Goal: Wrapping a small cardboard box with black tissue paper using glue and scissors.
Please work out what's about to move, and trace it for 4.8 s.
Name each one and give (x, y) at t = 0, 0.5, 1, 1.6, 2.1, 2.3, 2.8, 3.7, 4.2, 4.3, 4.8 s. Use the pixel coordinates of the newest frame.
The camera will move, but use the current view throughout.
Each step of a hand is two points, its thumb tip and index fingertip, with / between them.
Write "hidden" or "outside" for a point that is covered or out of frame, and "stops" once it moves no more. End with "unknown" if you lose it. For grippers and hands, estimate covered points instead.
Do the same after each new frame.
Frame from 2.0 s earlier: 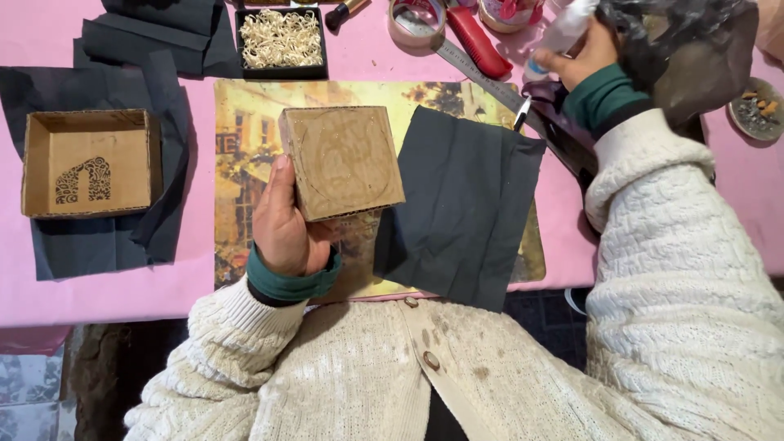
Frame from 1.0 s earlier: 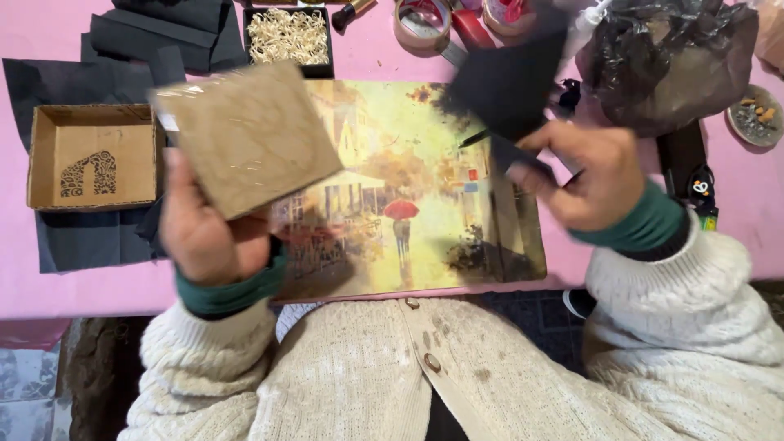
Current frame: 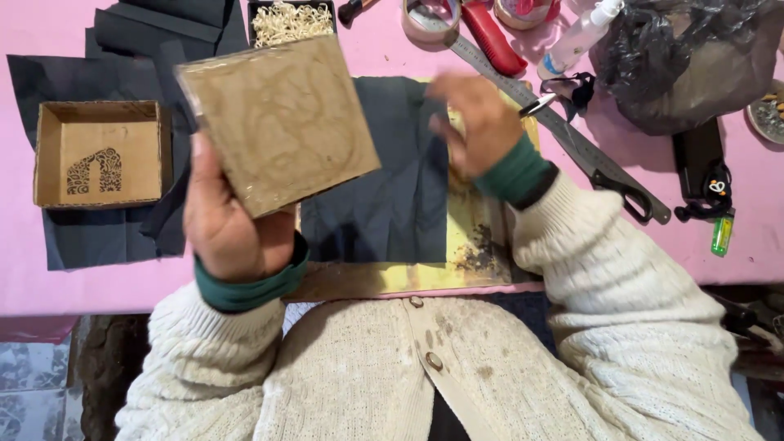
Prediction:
small shallow cardboard box: (279, 123) (274, 107) (308, 110) (408, 140) (431, 61) (435, 69) (497, 60) hidden hidden hidden hidden
black tissue paper sheet: (377, 184) (378, 167) (378, 177) (388, 224) (385, 169) (390, 166) (392, 163) (450, 139) (466, 193) (445, 171) (447, 143)
left hand: (198, 143)/(232, 88) (197, 127)/(234, 82) (234, 122)/(264, 81) (333, 132)/(368, 111) (397, 210)/(381, 154) (397, 220)/(367, 149) (400, 238)/(408, 222) (271, 48)/(271, 29) (359, 128)/(370, 104) (355, 129)/(354, 95) (348, 126)/(331, 91)
right hand: (433, 121)/(439, 88) (430, 218)/(409, 156) (429, 248)/(397, 200) (482, 153)/(454, 129) (455, 119)/(456, 84) (461, 120)/(453, 89) (515, 115)/(514, 75) (492, 140)/(465, 124) (617, 196)/(551, 176) (578, 190)/(551, 207) (536, 181)/(570, 156)

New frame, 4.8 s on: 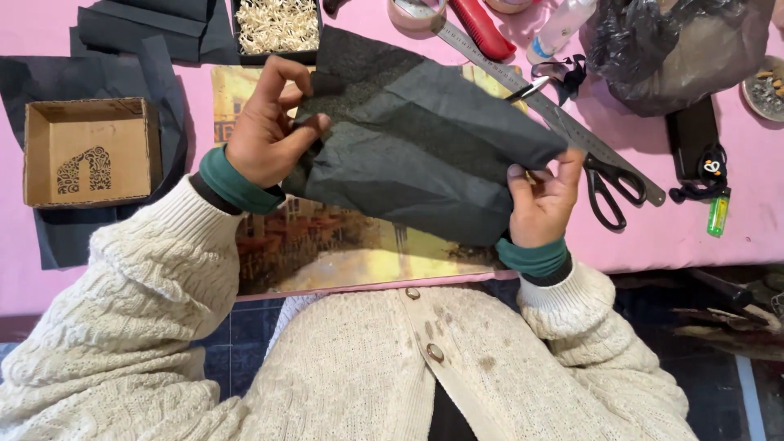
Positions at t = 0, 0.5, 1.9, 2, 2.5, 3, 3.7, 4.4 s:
black tissue paper sheet: (423, 137) (417, 142) (393, 156) stops
left hand: (324, 124)/(302, 89) (342, 155)/(347, 94) (312, 159)/(352, 82) (313, 160)/(353, 84) (313, 165)/(351, 88) (310, 167)/(316, 82) (353, 160)/(336, 153) (368, 180)/(344, 159)
right hand: (515, 173)/(547, 147) (478, 191)/(503, 143) (455, 219)/(483, 132) (455, 220)/(482, 133) (454, 221)/(483, 136) (479, 193)/(517, 121) (400, 236)/(394, 196) (409, 226)/(405, 183)

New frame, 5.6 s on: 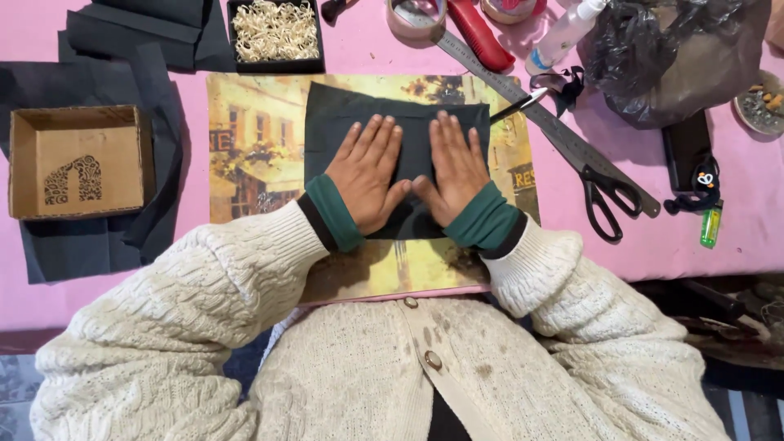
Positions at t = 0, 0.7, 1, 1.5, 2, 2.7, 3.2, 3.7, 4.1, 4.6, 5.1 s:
left hand: (410, 184)/(398, 127) (406, 187)/(389, 111) (404, 194)/(384, 107) (408, 183)/(386, 104) (406, 191)/(387, 112) (405, 193)/(384, 111) (403, 195)/(384, 113) (404, 197)/(383, 113) (406, 197)/(382, 114) (393, 182)/(359, 87) (377, 180)/(357, 97)
right hand: (408, 185)/(428, 122) (398, 174)/(416, 113) (399, 184)/(427, 109) (419, 162)/(434, 92) (403, 183)/(421, 109) (431, 180)/(436, 114) (382, 213)/(404, 133) (397, 185)/(422, 114) (399, 178)/(424, 108) (415, 169)/(438, 101) (399, 177)/(402, 123)

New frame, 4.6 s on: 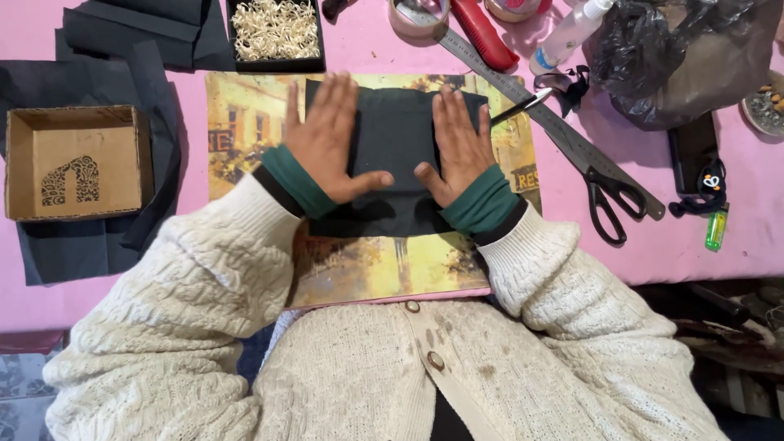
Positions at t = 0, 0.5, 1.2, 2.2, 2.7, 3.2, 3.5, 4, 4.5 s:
small shallow cardboard box: hidden hidden hidden hidden hidden hidden (356, 97) (384, 138) (395, 145)
black tissue paper sheet: (397, 158) (391, 159) (396, 157) (395, 156) (397, 157) (401, 155) (352, 120) (385, 130) (391, 133)
left hand: (392, 181)/(357, 86) (376, 179)/(355, 96) (407, 262)/(392, 157) (415, 202)/(362, 121) (412, 195)/(387, 112) (415, 190)/(418, 93) (399, 155)/(395, 57) (349, 108)/(372, 59) (314, 69)/(369, 56)
right hand: (414, 168)/(436, 100) (398, 176)/(400, 122) (395, 191)/(399, 122) (400, 187)/(403, 119) (494, 113)/(491, 71) (592, 109)/(549, 51) (588, 88)/(556, 67) (450, 139)/(458, 130) (432, 145)/(444, 136)

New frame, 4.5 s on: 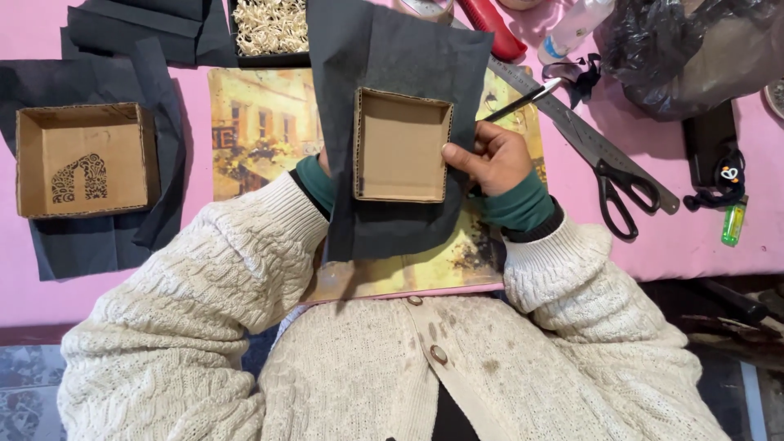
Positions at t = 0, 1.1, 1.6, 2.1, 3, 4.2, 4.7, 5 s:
left hand: (321, 72)/(376, 58) (432, 200)/(439, 108) (431, 202)/(442, 107) (403, 176)/(397, 161) (364, 134)/(346, 154) (358, 139)/(340, 158) stops
right hand: (439, 147)/(451, 137) (453, 148)/(473, 157) (455, 149)/(477, 158) (460, 134)/(473, 147) (453, 141)/(475, 151) (449, 125)/(469, 144) (446, 161)/(468, 178) (445, 169)/(466, 183)

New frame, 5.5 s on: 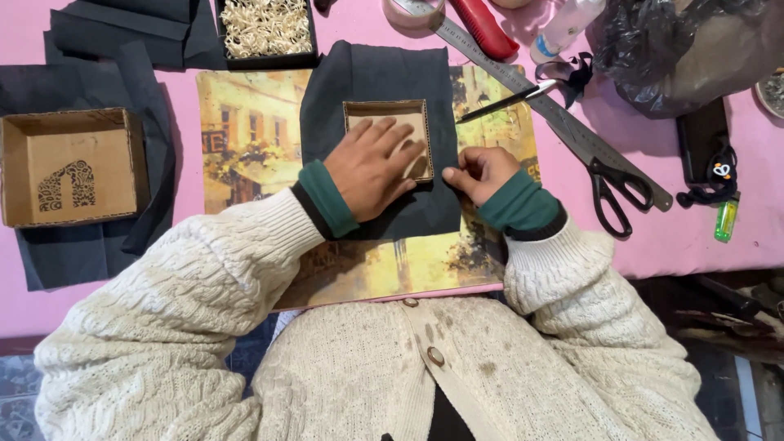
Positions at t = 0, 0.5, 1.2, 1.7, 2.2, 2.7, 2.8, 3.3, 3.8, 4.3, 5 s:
small shallow cardboard box: (388, 137) (383, 134) (392, 140) (386, 145) (384, 146) (403, 128) (404, 128) (397, 144) (407, 143) (435, 150) (451, 153)
black tissue paper sheet: (380, 141) (371, 139) (378, 142) (372, 143) (365, 148) (372, 155) (368, 152) (373, 168) (385, 183) (396, 199) (404, 214)
left hand: (414, 178)/(421, 138) (412, 184)/(423, 152) (413, 190)/(408, 157) (339, 161)/(329, 158) (379, 220)/(360, 186) (356, 197)/(320, 165) (365, 199)/(356, 189) (366, 199)/(361, 187) (376, 207)/(367, 200) (379, 213)/(369, 213) (364, 230)/(361, 215)
right hand: (448, 177)/(464, 183) (401, 202)/(419, 171) (455, 152)/(472, 124) (392, 196)/(398, 171) (398, 180)/(406, 179) (413, 170)/(417, 171) (409, 174)/(415, 174) (422, 167)/(423, 176) (449, 161)/(447, 171) (475, 148)/(470, 154) (495, 140)/(487, 144)

